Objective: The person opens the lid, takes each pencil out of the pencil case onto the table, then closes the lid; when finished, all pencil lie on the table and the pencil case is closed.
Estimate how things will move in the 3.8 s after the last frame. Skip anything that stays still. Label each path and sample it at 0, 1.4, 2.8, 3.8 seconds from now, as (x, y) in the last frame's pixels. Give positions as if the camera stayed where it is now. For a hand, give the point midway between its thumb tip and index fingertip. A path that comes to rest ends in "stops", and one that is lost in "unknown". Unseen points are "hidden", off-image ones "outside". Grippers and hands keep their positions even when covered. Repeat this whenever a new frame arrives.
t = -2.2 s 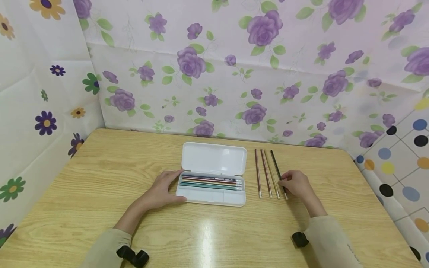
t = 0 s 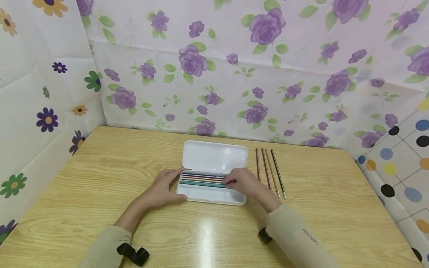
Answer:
light teal pencil: (210, 185) (209, 180) (232, 151) (273, 152)
right hand: (222, 184) (219, 182) (239, 163) (273, 161)

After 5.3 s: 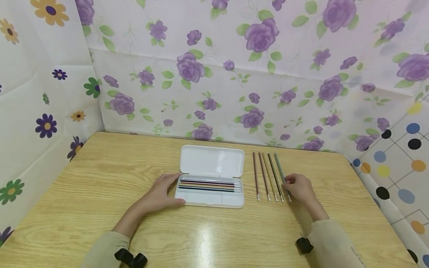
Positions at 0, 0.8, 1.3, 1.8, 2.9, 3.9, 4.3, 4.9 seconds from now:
yellow pencil: (209, 187) (209, 187) (209, 187) (209, 187) (209, 186) (211, 172) (229, 161) (246, 152)
right hand: (279, 182) (278, 173) (251, 171) (228, 181) (222, 187) (223, 178) (232, 171) (249, 167)

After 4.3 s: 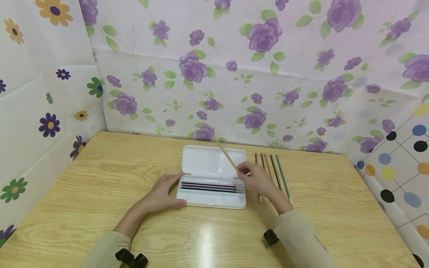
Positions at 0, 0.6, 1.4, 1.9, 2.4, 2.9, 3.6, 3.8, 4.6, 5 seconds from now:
yellow pencil: (231, 162) (249, 153) (286, 168) (294, 177) (292, 182) (291, 181) (288, 178) stops
right hand: (234, 172) (251, 168) (283, 172) (291, 183) (290, 186) (289, 186) (279, 176) (266, 175) (224, 182) (222, 184)

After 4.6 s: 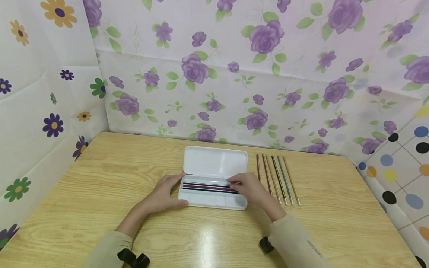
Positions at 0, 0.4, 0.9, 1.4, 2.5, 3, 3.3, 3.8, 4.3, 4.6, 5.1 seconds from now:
dark navy pencil: (212, 185) (212, 185) (211, 184) (212, 180) (244, 160) (266, 157) (281, 161) (302, 174) (300, 181) (298, 181) (296, 180)
right hand: (226, 183) (223, 185) (223, 186) (224, 182) (250, 172) (271, 171) (284, 173) (299, 182) (296, 188) (295, 188) (295, 180)

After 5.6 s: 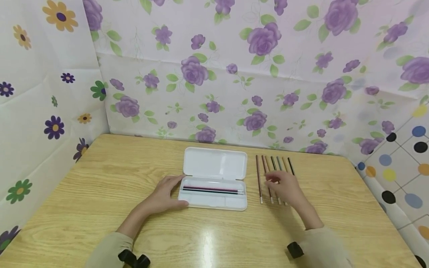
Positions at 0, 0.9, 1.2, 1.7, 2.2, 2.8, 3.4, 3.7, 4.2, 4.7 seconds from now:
red striped pencil: (212, 188) (212, 188) (212, 188) (211, 188) (211, 180) (237, 160) (281, 159) (299, 170) (305, 179) (303, 180)
right hand: (261, 177) (225, 188) (224, 189) (224, 190) (224, 186) (246, 173) (285, 173) (298, 181) (301, 188) (300, 189)

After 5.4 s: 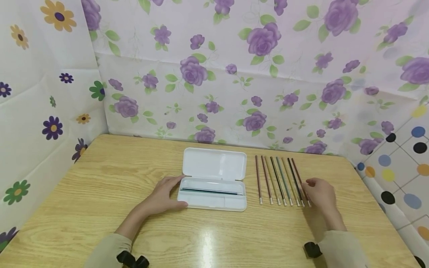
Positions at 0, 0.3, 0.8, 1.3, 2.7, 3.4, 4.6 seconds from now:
dark green pencil: (212, 191) (212, 191) (212, 191) (212, 191) (209, 185) (224, 172) (289, 163)
right hand: (298, 182) (273, 175) (233, 185) (217, 188) (215, 185) (231, 178) (287, 169)

